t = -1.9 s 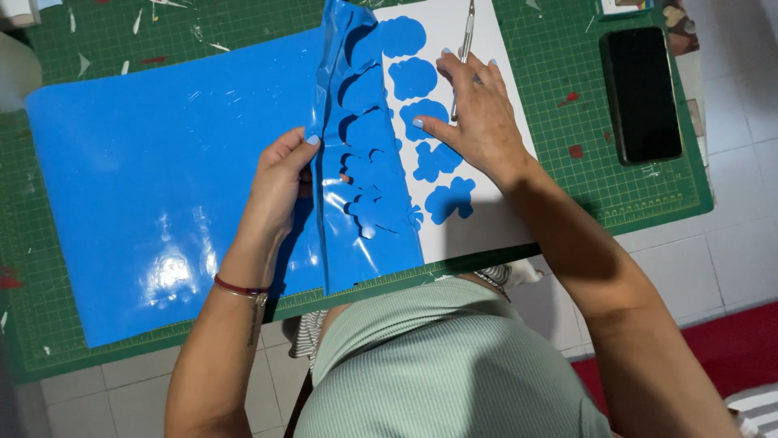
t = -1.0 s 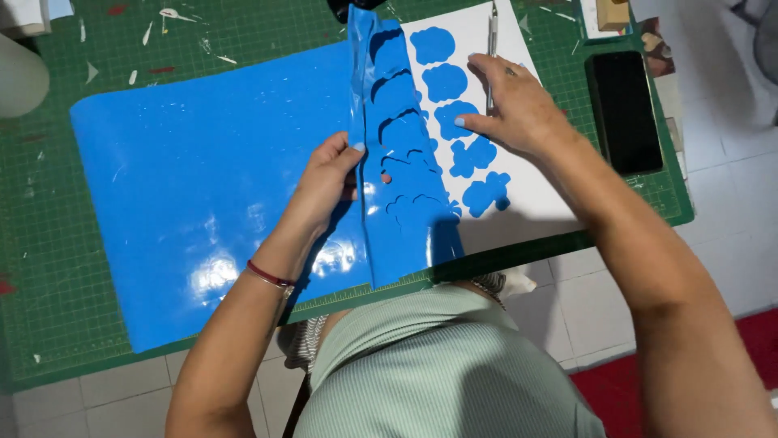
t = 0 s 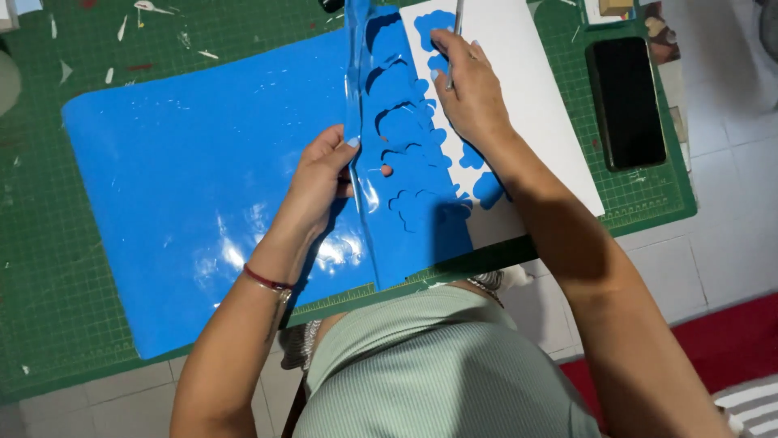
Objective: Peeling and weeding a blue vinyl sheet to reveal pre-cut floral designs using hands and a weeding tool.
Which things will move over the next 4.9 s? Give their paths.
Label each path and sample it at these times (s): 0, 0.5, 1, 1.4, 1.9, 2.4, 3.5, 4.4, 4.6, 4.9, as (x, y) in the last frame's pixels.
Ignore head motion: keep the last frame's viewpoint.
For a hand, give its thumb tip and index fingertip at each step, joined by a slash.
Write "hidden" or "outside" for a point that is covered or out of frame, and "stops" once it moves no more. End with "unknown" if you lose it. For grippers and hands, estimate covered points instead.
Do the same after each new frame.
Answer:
silver craft knife: (456, 33) (455, 34) (454, 35) (454, 37) (454, 37) (453, 38) (473, 27) (463, 50) (463, 45) (453, 45)
left hand: (357, 139)/(364, 147) (345, 142)/(346, 154) (334, 145)/(341, 151) (325, 148)/(334, 153) (314, 153)/(320, 156) (294, 157)/(304, 155) (342, 128)/(347, 128) (373, 82)/(372, 94) (376, 95)/(348, 98) (369, 101)/(349, 69)
right hand: (438, 72)/(432, 35) (436, 73)/(433, 33) (428, 72)/(431, 35) (423, 76)/(433, 32) (422, 77)/(433, 33) (422, 78)/(433, 34) (479, 37)/(462, 12) (443, 57)/(445, 52) (430, 65)/(448, 50) (419, 73)/(441, 50)

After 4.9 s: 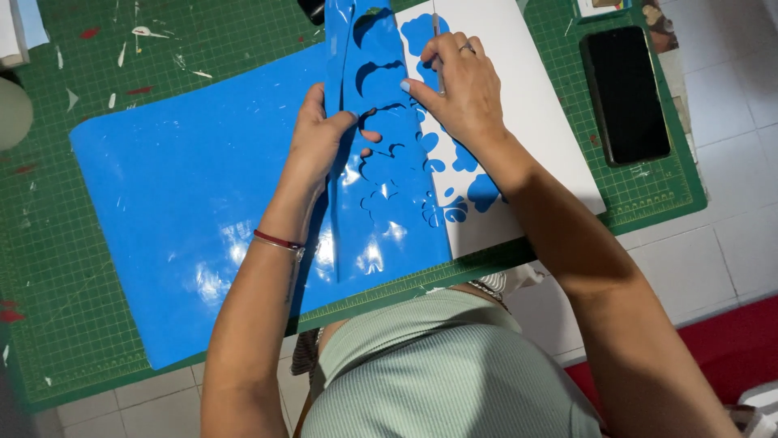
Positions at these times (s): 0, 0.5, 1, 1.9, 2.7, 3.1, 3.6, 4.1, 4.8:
silver craft knife: (438, 51) (475, 71) (459, 81) (466, 77) (466, 55) (489, 89) (463, 173) (455, 175) (453, 176)
left hand: (355, 113)/(336, 81) (349, 115)/(342, 87) (355, 111)/(347, 80) (353, 114)/(345, 87) (339, 128)/(302, 93) (344, 143)/(308, 90) (339, 146)/(310, 94) (335, 146)/(312, 91) (336, 146)/(313, 89)
right hand: (406, 80)/(426, 56) (471, 37)/(449, 79) (450, 51)/(437, 95) (460, 44)/(443, 90) (450, 44)/(440, 49) (479, 90)/(453, 85) (456, 172)/(440, 160) (457, 175)/(433, 169) (452, 177)/(430, 171)

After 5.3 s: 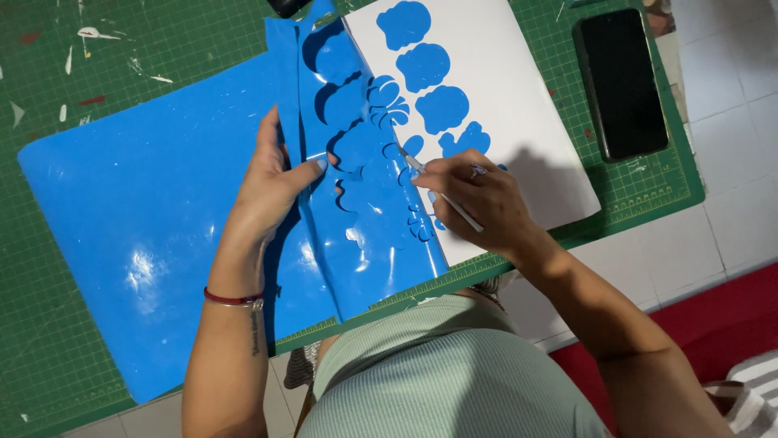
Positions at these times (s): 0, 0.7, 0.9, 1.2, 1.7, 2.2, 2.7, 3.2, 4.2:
silver craft knife: (441, 191) (446, 188) (447, 188) (460, 199) (455, 184) (451, 188) (477, 167) (480, 243) (471, 245)
left hand: (323, 160)/(294, 95) (336, 156)/(309, 96) (327, 159)/(305, 106) (326, 161)/(306, 111) (339, 165)/(316, 109) (340, 165)/(316, 107) (321, 161)/(298, 108) (309, 161)/(288, 111) (325, 164)/(300, 111)
right hand: (439, 191)/(414, 185) (443, 183)/(418, 175) (441, 184)/(417, 175) (450, 191)/(430, 190) (452, 176)/(426, 170) (445, 183)/(421, 174) (475, 164)/(453, 155) (463, 232)/(456, 235) (459, 233)/(448, 239)

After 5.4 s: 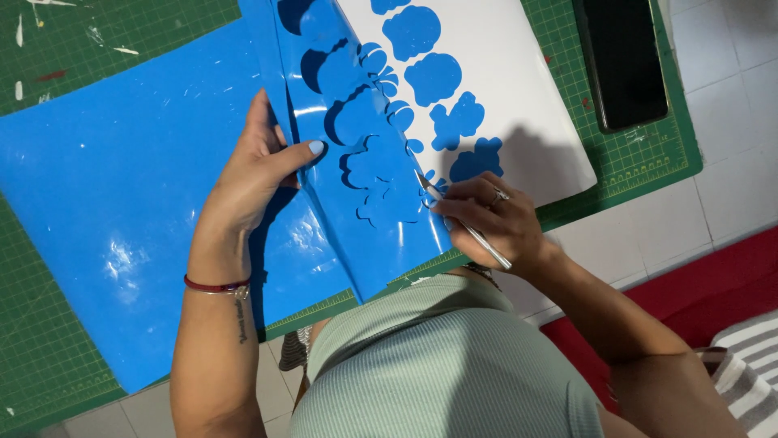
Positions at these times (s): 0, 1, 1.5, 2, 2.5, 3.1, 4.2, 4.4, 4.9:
silver craft knife: (463, 220) (471, 217) (473, 215) (468, 221) (467, 220) (472, 232) (473, 233) (483, 234) (473, 241)
left hand: (315, 150)/(287, 86) (313, 167)/(292, 101) (309, 166)/(289, 100) (314, 164)/(294, 98) stops
right hand: (455, 209)/(445, 216) (456, 205)/(445, 207) (462, 206)/(453, 211) (457, 206)/(444, 216) (456, 210)/(444, 214) (462, 216)/(442, 222) (463, 215)/(446, 220) (471, 213)/(456, 218) (462, 222)/(444, 226)

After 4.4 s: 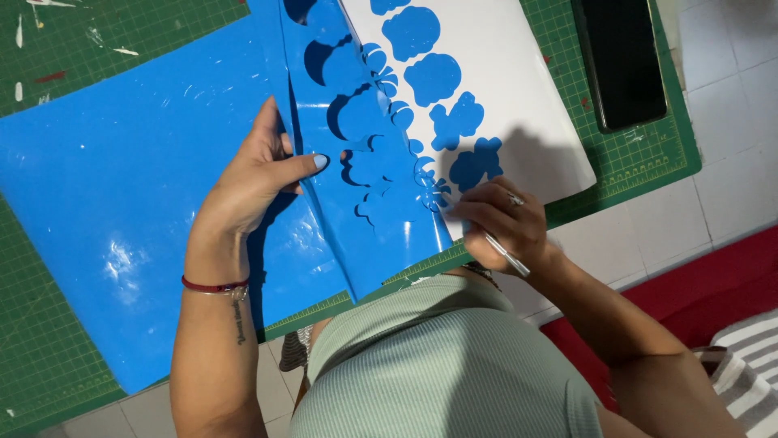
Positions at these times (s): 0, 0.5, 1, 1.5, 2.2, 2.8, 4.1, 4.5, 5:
silver craft knife: (483, 234) (473, 240) (489, 241) (466, 213) (463, 197) (465, 196) (471, 178) (452, 202) (450, 196)
left hand: (312, 163)/(292, 100) (316, 165)/(295, 99) (313, 165)/(292, 103) (319, 164)/(301, 103) (304, 158)/(281, 97) (304, 142)/(285, 89) (298, 147)/(292, 108) stops
right hand: (471, 213)/(456, 217) (462, 221)/(444, 226) (473, 228)/(457, 223) (445, 209)/(443, 215) (453, 203)/(441, 202) (457, 201)/(438, 202) (448, 184)/(436, 161) (443, 195)/(425, 194) (443, 192)/(420, 184)

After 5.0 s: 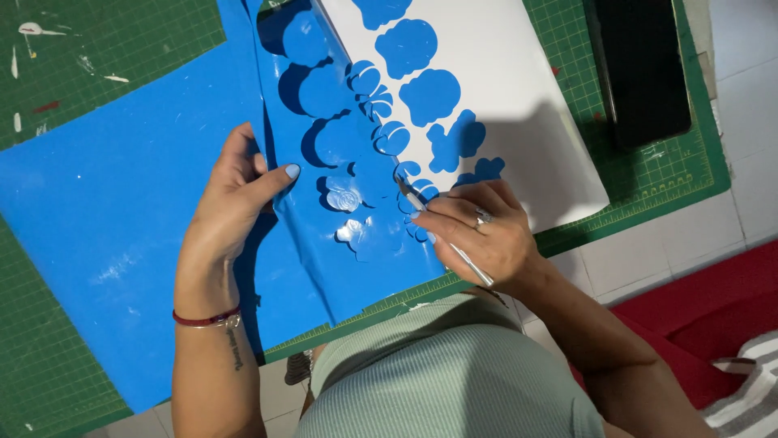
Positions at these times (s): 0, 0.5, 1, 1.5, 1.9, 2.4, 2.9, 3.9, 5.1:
silver craft knife: (444, 231) (433, 227) (429, 226) (445, 234) (438, 233) (438, 231) (472, 244) (455, 236) (458, 235)
left hand: (287, 173)/(276, 136) (289, 172)/(278, 134) (291, 172)/(279, 132) (291, 172)/(281, 131) (297, 172)/(290, 133) (305, 175)/(297, 133) (308, 176)/(300, 135) (311, 177)/(303, 132) (314, 187)/(293, 126)
right hand: (436, 228)/(412, 218) (425, 224)/(406, 215) (421, 228)/(403, 213) (433, 233)/(416, 218) (429, 230)/(411, 220) (429, 223)/(411, 214) (457, 226)/(439, 220) (447, 222)/(428, 215) (450, 227)/(427, 225)

